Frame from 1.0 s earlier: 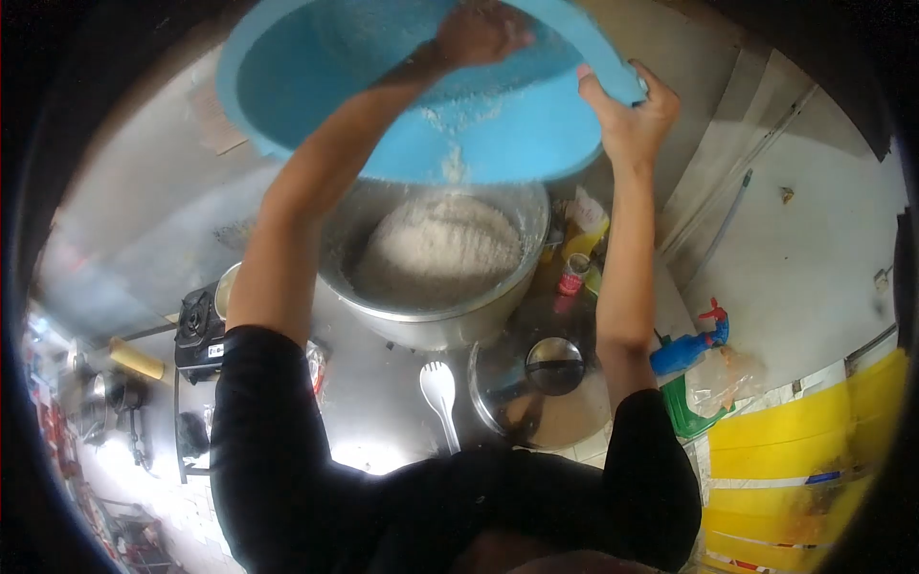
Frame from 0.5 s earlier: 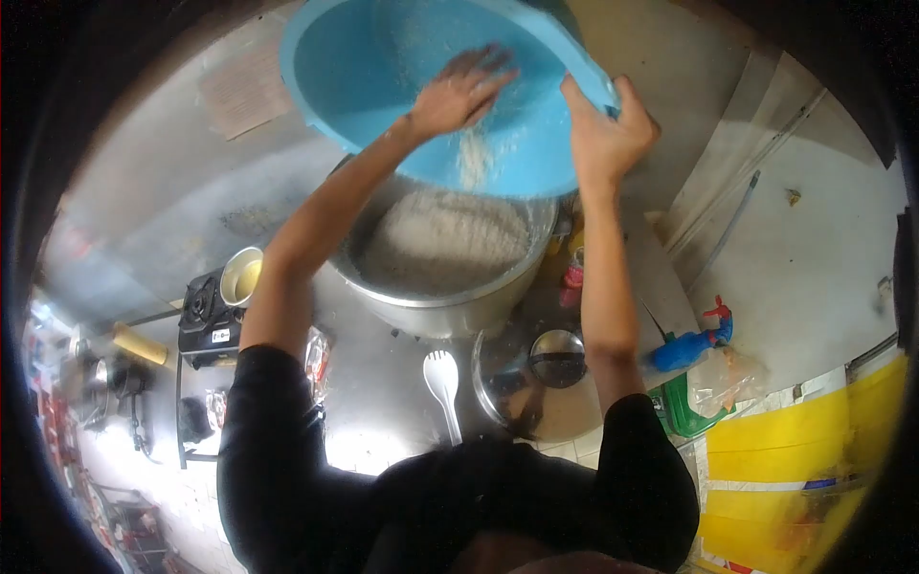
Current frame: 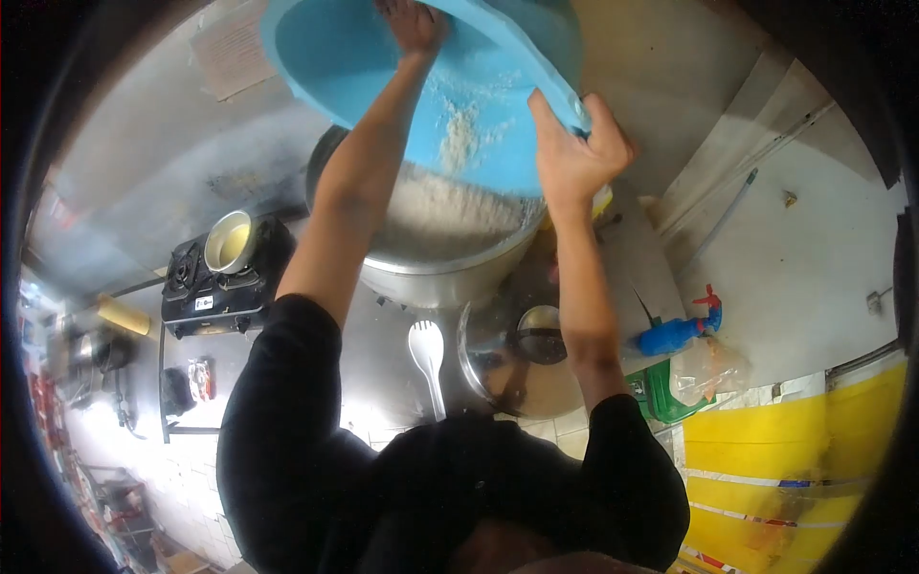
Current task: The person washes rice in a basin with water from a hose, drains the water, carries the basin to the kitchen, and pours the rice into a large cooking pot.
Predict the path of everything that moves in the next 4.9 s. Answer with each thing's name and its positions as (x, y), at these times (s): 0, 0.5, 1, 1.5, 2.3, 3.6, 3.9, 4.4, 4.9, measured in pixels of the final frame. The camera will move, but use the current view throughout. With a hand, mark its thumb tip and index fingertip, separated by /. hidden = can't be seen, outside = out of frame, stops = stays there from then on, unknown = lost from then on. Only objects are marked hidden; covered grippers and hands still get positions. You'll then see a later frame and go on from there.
light blue plastic basin: (438, 79) (464, 74) (432, 68) (421, 60) (425, 54) (457, 65) (446, 64) (418, 60) (406, 45)
left hand: (424, 7)/outside (422, 16)/outside (439, 98)/(436, 66) (468, 87)/(469, 63) (474, 75)/(481, 49) (463, 81)/(431, 41) (469, 102)/(454, 71) (465, 135)/(459, 107) (446, 67)/(411, 51)
right hand: (536, 97)/(564, 105) (575, 67)/(601, 91) (543, 68)/(571, 77) (547, 74)/(578, 101) (540, 65)/(568, 61) (568, 77)/(604, 97) (561, 75)/(601, 98) (521, 76)/(557, 101) (510, 66)/(553, 85)

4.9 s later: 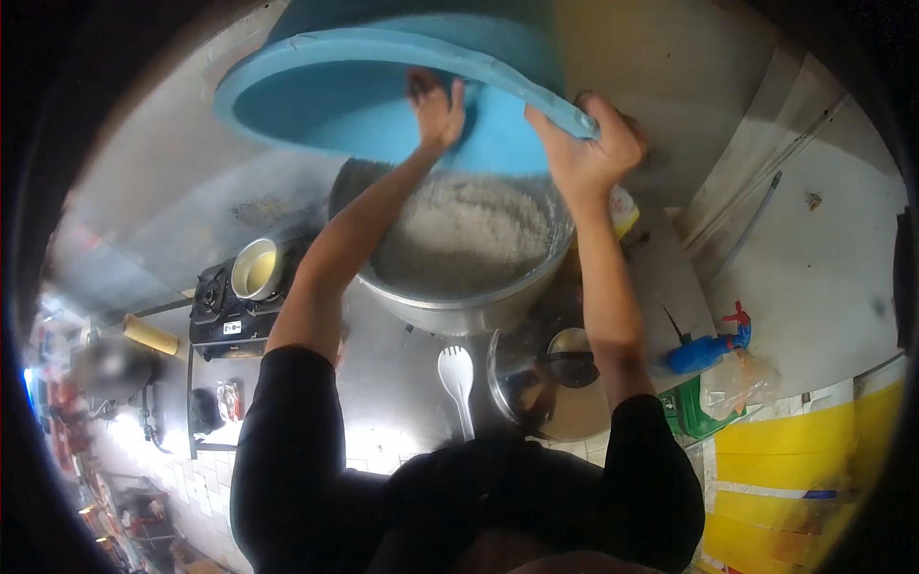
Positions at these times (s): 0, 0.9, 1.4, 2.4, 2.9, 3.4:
light blue plastic basin: (414, 83) (447, 89) (500, 76) (439, 94) (440, 101) (437, 87)
left hand: (462, 92)/(426, 76) (503, 173)/(515, 125) (451, 177)/(484, 159) (428, 97)/(446, 75) (426, 151)/(410, 108) (569, 194)/(574, 140)
right hand: (526, 100)/(572, 118) (579, 64)/(607, 91) (611, 74)/(644, 108) (589, 81)/(634, 127) (577, 57)/(626, 88) (568, 35)/(609, 54)

